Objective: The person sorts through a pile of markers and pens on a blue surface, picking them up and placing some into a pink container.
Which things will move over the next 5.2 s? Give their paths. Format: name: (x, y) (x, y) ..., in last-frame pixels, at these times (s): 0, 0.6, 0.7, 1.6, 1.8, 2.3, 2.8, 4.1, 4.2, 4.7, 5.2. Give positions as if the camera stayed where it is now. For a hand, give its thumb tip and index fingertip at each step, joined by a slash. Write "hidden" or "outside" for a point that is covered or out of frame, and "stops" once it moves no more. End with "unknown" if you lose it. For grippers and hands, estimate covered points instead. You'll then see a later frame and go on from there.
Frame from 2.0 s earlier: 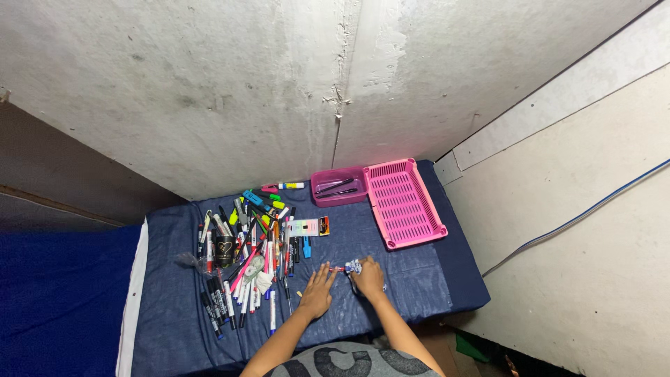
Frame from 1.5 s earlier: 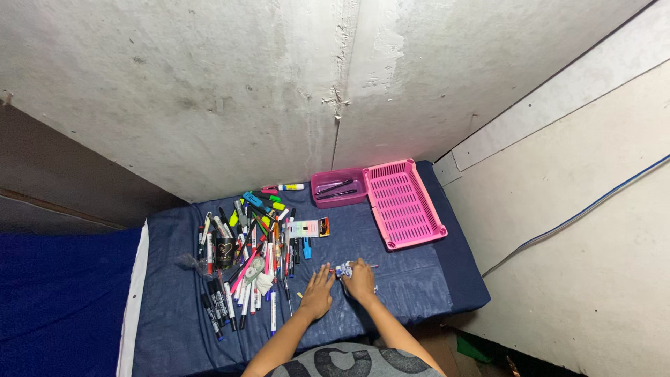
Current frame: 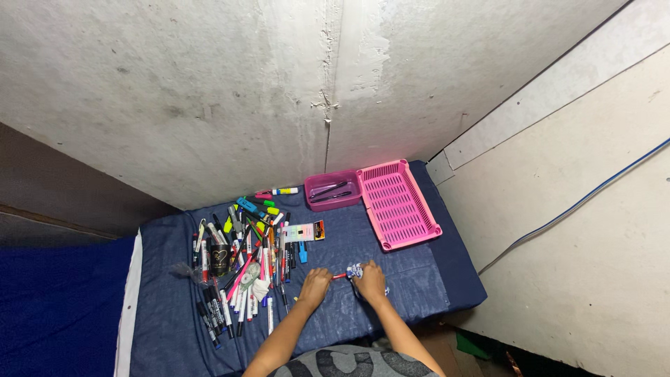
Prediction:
red ballpoint pen: (345, 275) (347, 274) (347, 274) (344, 273) (348, 271) (346, 273) (345, 275) (348, 273) (345, 273) (345, 275) (333, 283)
blue and white patterned cloth: (355, 271) (362, 268) (359, 269) (350, 270) (340, 273) (354, 268) (357, 268) (340, 275) (344, 273) (362, 268) (367, 268)
left hand: (331, 278)/(332, 277) (327, 279)/(335, 273) (328, 279)/(336, 274) (325, 278)/(334, 274) (325, 279)/(333, 274) (326, 279)/(335, 273) (326, 279)/(333, 275) (324, 279)/(332, 275) (324, 279)/(332, 275) (325, 280)/(332, 276) (310, 282)/(316, 278)
right hand: (353, 277)/(359, 265) (361, 271)/(367, 263) (359, 272)/(365, 263) (349, 275)/(353, 262) (341, 280)/(345, 269) (353, 272)/(360, 263) (356, 272)/(362, 264) (341, 280)/(345, 270) (344, 279)/(349, 270) (360, 272)/(368, 263) (365, 273)/(373, 262)

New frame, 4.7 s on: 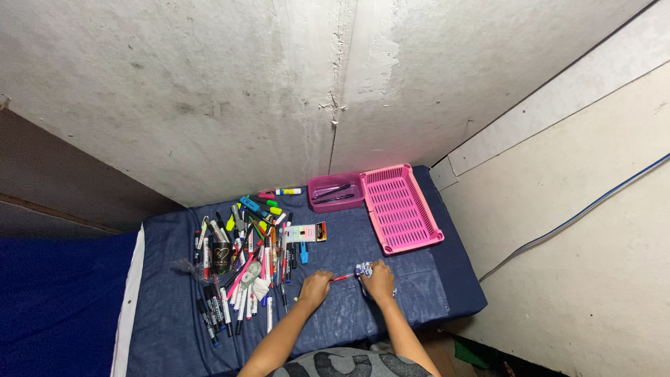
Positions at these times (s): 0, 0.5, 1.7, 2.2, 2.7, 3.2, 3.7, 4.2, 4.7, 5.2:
red ballpoint pen: (347, 276) (335, 284) (318, 288) (338, 285) (342, 280) stops
blue and white patterned cloth: (363, 270) (368, 270) (367, 271) (358, 273) (353, 274) (345, 277) (353, 275) (349, 277) (336, 280) (356, 274)
left hand: (327, 280)/(333, 277) (312, 282)/(318, 279) (304, 293)/(305, 287) (328, 287)/(329, 284) (328, 302)/(329, 276) (332, 305)/(324, 276) stops
right hand: (362, 274)/(370, 265) (366, 275)/(375, 265) (365, 277)/(374, 266) (357, 278)/(365, 269) (354, 281)/(359, 270) (345, 286)/(349, 272) (354, 280)/(358, 269) (349, 283)/(353, 272) (339, 288)/(340, 275) (356, 278)/(361, 267)

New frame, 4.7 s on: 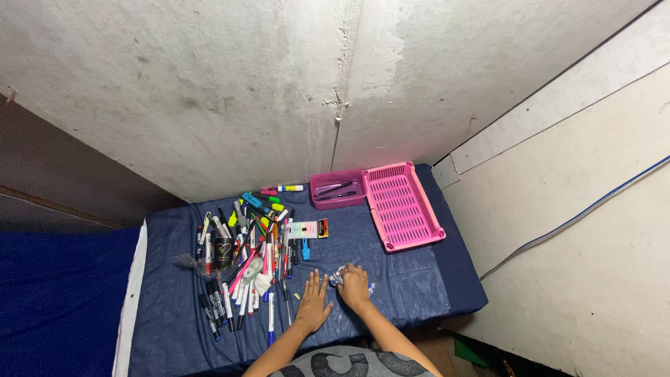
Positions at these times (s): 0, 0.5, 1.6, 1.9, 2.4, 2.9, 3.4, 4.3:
blue and white patterned cloth: (337, 278) (357, 272) (347, 273) (327, 278) (355, 272) (336, 277) (340, 275) (341, 274)
right hand: (340, 286)/(341, 273) (358, 277)/(363, 266) (348, 280)/(352, 268) (332, 287)/(331, 274) (357, 278)/(361, 267) (338, 286)/(340, 273) (343, 282)/(344, 270) (343, 282)/(346, 270)

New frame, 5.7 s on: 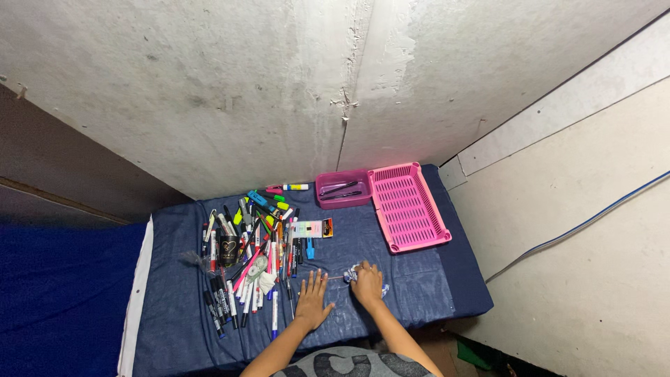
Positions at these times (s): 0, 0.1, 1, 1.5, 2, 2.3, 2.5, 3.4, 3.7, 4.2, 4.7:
blue and white patterned cloth: (351, 274) (358, 273) (361, 271) (332, 278) (360, 272) (361, 273) (360, 273) (349, 273) (349, 275) (351, 275) (337, 282)
left hand: (334, 304)/(325, 273) (334, 304)/(325, 273) (335, 304)/(325, 274) (335, 305)/(324, 275) (333, 302)/(324, 274) (325, 284)/(328, 274) stops
right hand: (354, 281)/(356, 270) (360, 279)/(363, 268) (362, 278)/(366, 267) (336, 286)/(337, 275) (361, 279)/(365, 267) (361, 280)/(366, 268) (360, 281)/(365, 268) (352, 281)/(354, 269) (352, 282)/(354, 272) (353, 283)/(355, 272) (342, 289)/(341, 279)

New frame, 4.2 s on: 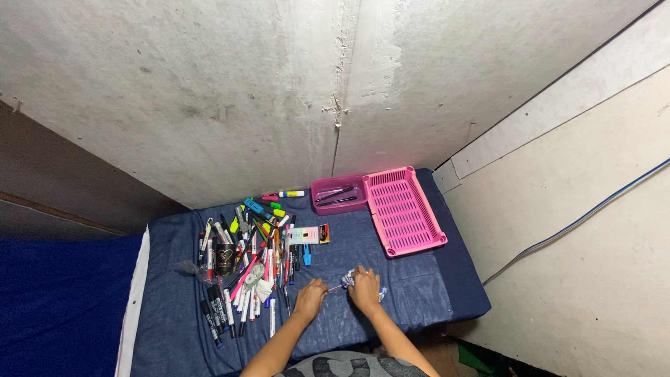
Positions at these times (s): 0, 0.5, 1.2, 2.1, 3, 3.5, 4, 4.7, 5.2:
blue and white patterned cloth: (349, 280) (335, 288) (345, 283) (341, 285) (334, 288) (356, 278) (341, 284) (333, 288) (358, 277)
right hand: (351, 288)/(353, 277) (340, 294)/(339, 284) (349, 290)/(349, 280) (345, 292)/(346, 282) (338, 295)/(338, 283) (357, 284)/(360, 273) (345, 292)/(346, 281) (336, 296)/(336, 285) (359, 283)/(363, 272)

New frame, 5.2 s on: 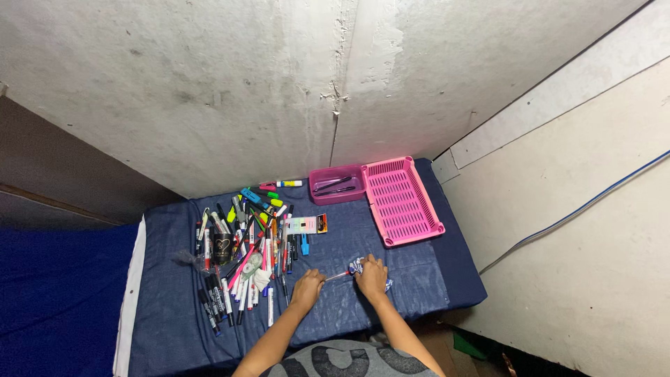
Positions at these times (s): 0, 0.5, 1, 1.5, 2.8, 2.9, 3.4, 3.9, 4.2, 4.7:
blue and white patterned cloth: (356, 267) (355, 267) (333, 277) (351, 269) (342, 274) (350, 270) (330, 278) (354, 269) (334, 276) (350, 270)
left hand: (322, 282)/(325, 279) (320, 282)/(325, 277) (332, 301)/(325, 273) (334, 303)/(322, 272) stops
right hand: (357, 273)/(361, 262) (355, 275)/(359, 263) (337, 283)/(338, 271) (354, 276)/(356, 265) (345, 282)/(347, 272) (353, 279)/(355, 267) (334, 285)/(333, 274) (355, 274)/(359, 264) (337, 284)/(337, 273) (352, 277)/(355, 265)

